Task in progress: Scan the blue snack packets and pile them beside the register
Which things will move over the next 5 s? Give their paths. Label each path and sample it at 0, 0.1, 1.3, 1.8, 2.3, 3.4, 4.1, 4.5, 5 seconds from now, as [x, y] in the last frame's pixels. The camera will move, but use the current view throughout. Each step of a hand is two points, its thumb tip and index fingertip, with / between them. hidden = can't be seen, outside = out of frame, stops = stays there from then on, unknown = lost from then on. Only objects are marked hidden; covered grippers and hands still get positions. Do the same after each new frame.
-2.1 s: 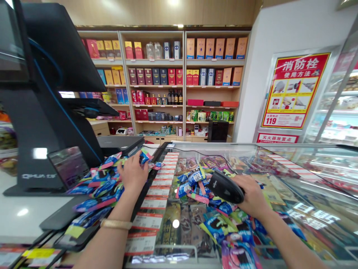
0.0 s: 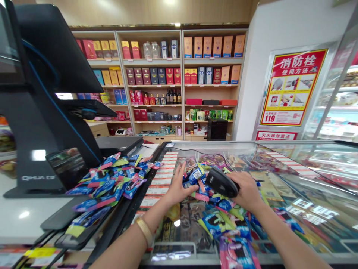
black handheld barcode scanner: [222, 183] [222, 183] [219, 185] [220, 184] [220, 185] [220, 184] [203, 175] [207, 172] [206, 175]
blue snack packet with green ends: hidden hidden hidden hidden hidden [171, 175] [172, 226] [176, 226] [170, 170]
left hand: [197, 187]/[186, 163] [194, 183]/[184, 162] [124, 191]/[126, 179] [132, 185]/[132, 177] [136, 198]/[157, 180] [166, 160]/[169, 156] [181, 195]/[180, 188] [171, 232]/[177, 220] [169, 166]/[176, 167]
right hand: [228, 186]/[224, 181] [228, 186]/[224, 181] [228, 187]/[222, 181] [226, 187]/[222, 181] [226, 187]/[222, 181] [225, 186]/[221, 181] [208, 176]/[204, 171] [212, 175]/[209, 170] [211, 178]/[207, 171]

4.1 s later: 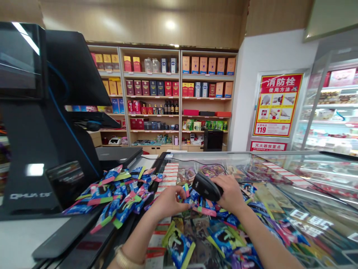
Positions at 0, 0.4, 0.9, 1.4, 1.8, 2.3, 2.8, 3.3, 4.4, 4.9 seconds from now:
black handheld barcode scanner: [208, 188] [212, 185] [212, 187] [204, 196] [210, 190] [215, 185] [215, 185] [214, 186] [213, 188] [210, 191]
blue snack packet with green ends: [179, 245] [184, 246] [175, 183] [177, 184] [179, 184] [197, 187] [189, 193] [189, 193] hidden hidden
blue snack packet with pink ends: hidden [156, 208] [156, 208] [156, 208] [156, 208] [156, 208] [162, 200] [167, 194] [172, 184] [177, 186]
left hand: [187, 210]/[185, 202] [178, 253]/[183, 238] [173, 179]/[181, 180] [173, 178]/[180, 180] [182, 181]/[181, 177] [193, 194]/[193, 179] [180, 198]/[175, 178] [167, 202]/[169, 183] [177, 180]/[170, 169] [183, 190]/[179, 174]
right hand: [213, 189]/[209, 183] [217, 188]/[214, 182] [217, 190]/[213, 184] [210, 198]/[206, 193] [216, 194]/[211, 188] [221, 189]/[217, 184] [221, 189]/[217, 182] [220, 189]/[216, 183] [217, 192]/[215, 186] [216, 195]/[211, 187]

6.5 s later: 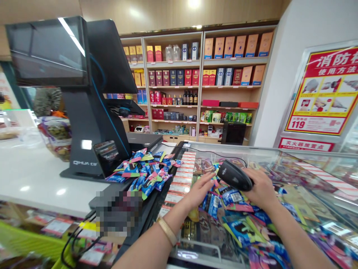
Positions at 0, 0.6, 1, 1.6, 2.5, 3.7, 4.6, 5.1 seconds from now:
black handheld barcode scanner: [234, 176] [233, 175] [232, 176] [232, 178] [227, 183] stops
blue snack packet with pink ends: [211, 203] [210, 230] stops
blue snack packet with pink ends: hidden hidden hidden [186, 171] [192, 174] [209, 209] stops
blue snack packet with pink ends: hidden hidden hidden hidden hidden hidden [182, 157] [195, 168]
left hand: [213, 182]/[217, 175] [168, 174]/[171, 174] [173, 166]/[173, 166] [181, 158]/[183, 155] [188, 160]/[191, 156] [177, 169]/[178, 162] [183, 160]/[179, 150] [193, 172]/[196, 159]
right hand: [241, 182]/[236, 175] [240, 182]/[235, 175] [239, 182]/[235, 175] [240, 184]/[234, 177] [233, 187]/[226, 182] [236, 185]/[230, 176] [236, 185]/[229, 177] [235, 186]/[228, 178]

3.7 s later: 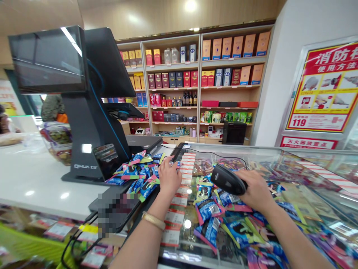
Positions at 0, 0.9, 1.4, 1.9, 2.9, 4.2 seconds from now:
blue snack packet with pink ends: hidden [182, 158] [195, 169] [203, 176] [210, 194] [210, 194]
left hand: [176, 171]/[177, 163] [181, 162]/[177, 152] [192, 174]/[195, 160] [200, 176]/[199, 164] [167, 181]/[165, 168] [183, 170]/[184, 176]

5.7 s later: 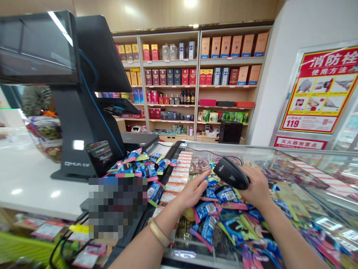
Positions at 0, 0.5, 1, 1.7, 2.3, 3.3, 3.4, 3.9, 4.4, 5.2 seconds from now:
blue snack packet with pink ends: [154, 192] hidden hidden [179, 172] [186, 164] [190, 165] [206, 173] [211, 178] hidden hidden
left hand: [208, 183]/[214, 173] [165, 184]/[168, 172] [177, 192]/[178, 190] [176, 171]/[179, 168] [184, 167]/[181, 166] [196, 171]/[187, 171] [204, 179]/[198, 175] [183, 170]/[186, 162] [167, 165]/[171, 164] [169, 157]/[169, 155]

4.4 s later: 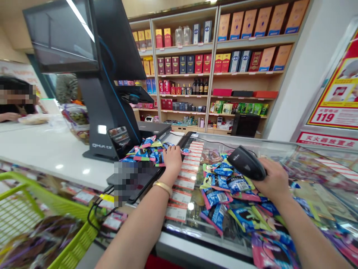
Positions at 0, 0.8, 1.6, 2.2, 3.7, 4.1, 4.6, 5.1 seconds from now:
black handheld barcode scanner: [246, 164] [248, 164] [236, 173] [251, 161] [244, 162] [240, 164] [240, 165] [250, 159]
blue snack packet with pink ends: [184, 151] [182, 149] [197, 157] [217, 161] [225, 168] [225, 168] [225, 168] hidden
blue snack packet with pink ends: hidden hidden hidden [185, 151] [195, 147] [210, 148] [212, 151] [229, 165]
left hand: [178, 153]/[182, 152] [180, 144]/[181, 143] [201, 159]/[203, 156] [214, 157]/[213, 155] [193, 153]/[195, 144] [209, 160]/[206, 151] [211, 161]/[208, 154] [228, 181]/[233, 161]
right hand: [250, 170]/[249, 163] [252, 171]/[249, 164] [243, 176]/[237, 170] [256, 168]/[253, 161] [250, 169]/[247, 161] [247, 171]/[243, 164] [246, 172]/[242, 164] [256, 167]/[253, 160]

